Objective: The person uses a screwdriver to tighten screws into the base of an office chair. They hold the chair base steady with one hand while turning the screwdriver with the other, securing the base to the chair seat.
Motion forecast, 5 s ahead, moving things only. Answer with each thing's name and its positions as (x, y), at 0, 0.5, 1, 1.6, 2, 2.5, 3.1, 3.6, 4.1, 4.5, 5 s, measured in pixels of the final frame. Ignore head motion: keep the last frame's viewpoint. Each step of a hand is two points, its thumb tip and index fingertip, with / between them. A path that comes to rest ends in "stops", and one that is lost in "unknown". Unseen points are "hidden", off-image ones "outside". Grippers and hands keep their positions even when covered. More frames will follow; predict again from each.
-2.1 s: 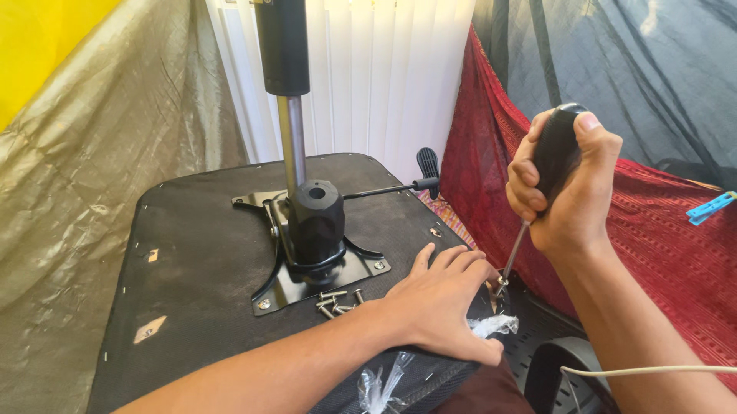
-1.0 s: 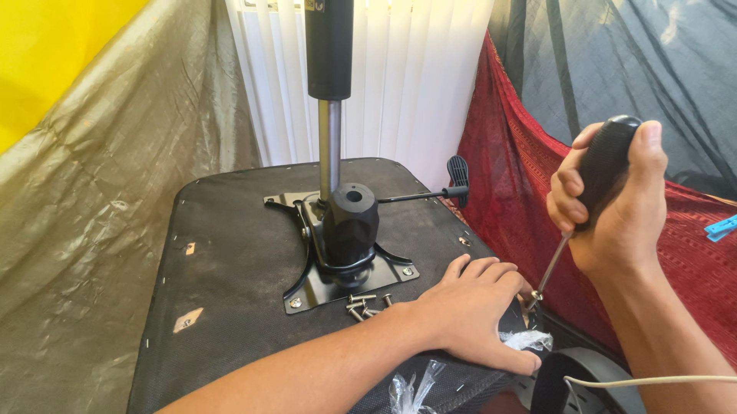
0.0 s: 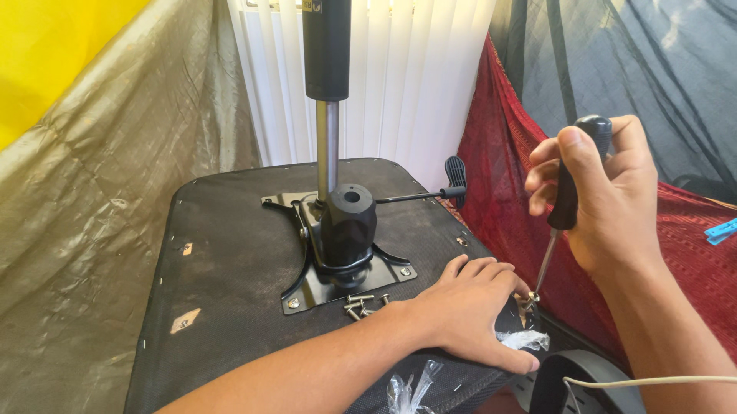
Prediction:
black-handled screwdriver: (563, 214) (572, 211) (573, 212) (584, 211) (581, 209) (577, 209) (584, 219) stops
left hand: (528, 372)/(519, 290) (525, 355)/(509, 276) (529, 358)/(529, 295) (528, 356)/(527, 295) (530, 355)/(531, 294) (534, 357)/(535, 297) (532, 359)/(535, 299) (533, 360)/(532, 299) (535, 358)/(533, 296) (534, 359)/(533, 297) (536, 360)/(513, 271)
right hand: (576, 130)/(578, 139) (625, 121)/(587, 130) (636, 117)/(581, 129) (618, 118)/(604, 139) (678, 110)/(580, 148) (642, 109)/(580, 143) (623, 125)/(602, 141) (606, 128)/(604, 142) (663, 115)/(579, 129) (579, 134)/(607, 139) (650, 127)/(591, 130)

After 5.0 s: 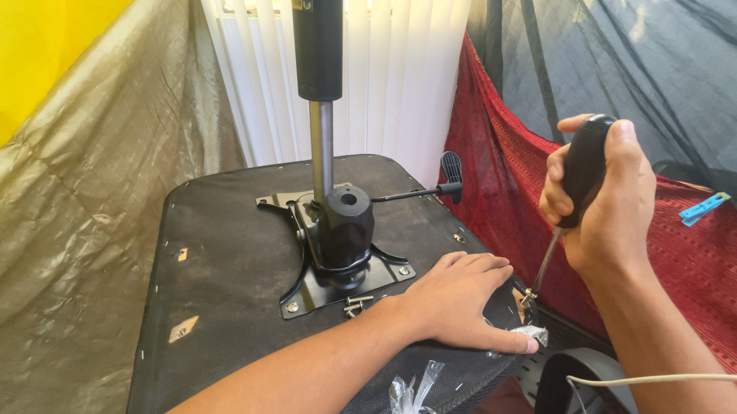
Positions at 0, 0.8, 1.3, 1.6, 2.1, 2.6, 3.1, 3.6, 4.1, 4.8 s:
left hand: (527, 354)/(502, 268) (529, 355)/(506, 270) (530, 356)/(532, 286) (529, 354)/(531, 284) (528, 354)/(530, 284) (528, 352)/(525, 290) (526, 349)/(523, 290) (524, 348)/(521, 288) (525, 346)/(520, 287) (524, 348)/(516, 279)
right hand: (627, 123)/(571, 128) (622, 127)/(572, 137) (603, 132)/(580, 138) (633, 130)/(590, 142) (633, 128)/(566, 137) (550, 142)/(570, 140) (655, 130)/(570, 152) (662, 130)/(573, 159) (629, 129)/(574, 147) (617, 129)/(558, 128)

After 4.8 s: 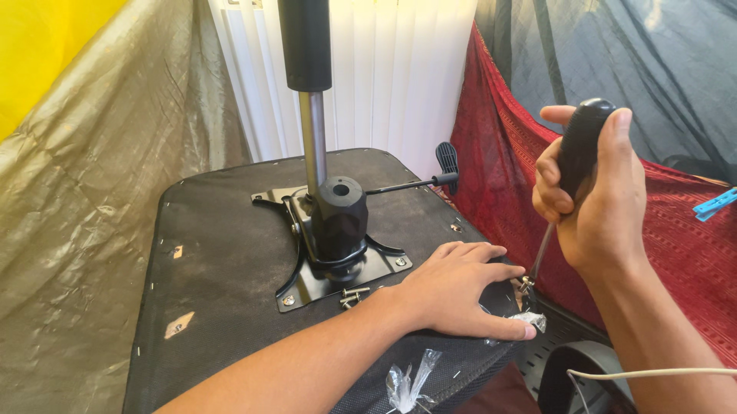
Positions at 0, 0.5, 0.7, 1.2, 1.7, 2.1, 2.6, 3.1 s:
right hand: (621, 115)/(559, 115) (558, 125)/(592, 117) (607, 111)/(584, 111) (592, 115)/(589, 119) (641, 106)/(572, 118) (570, 116)/(582, 122) (596, 109)/(560, 152) (656, 112)/(579, 148)

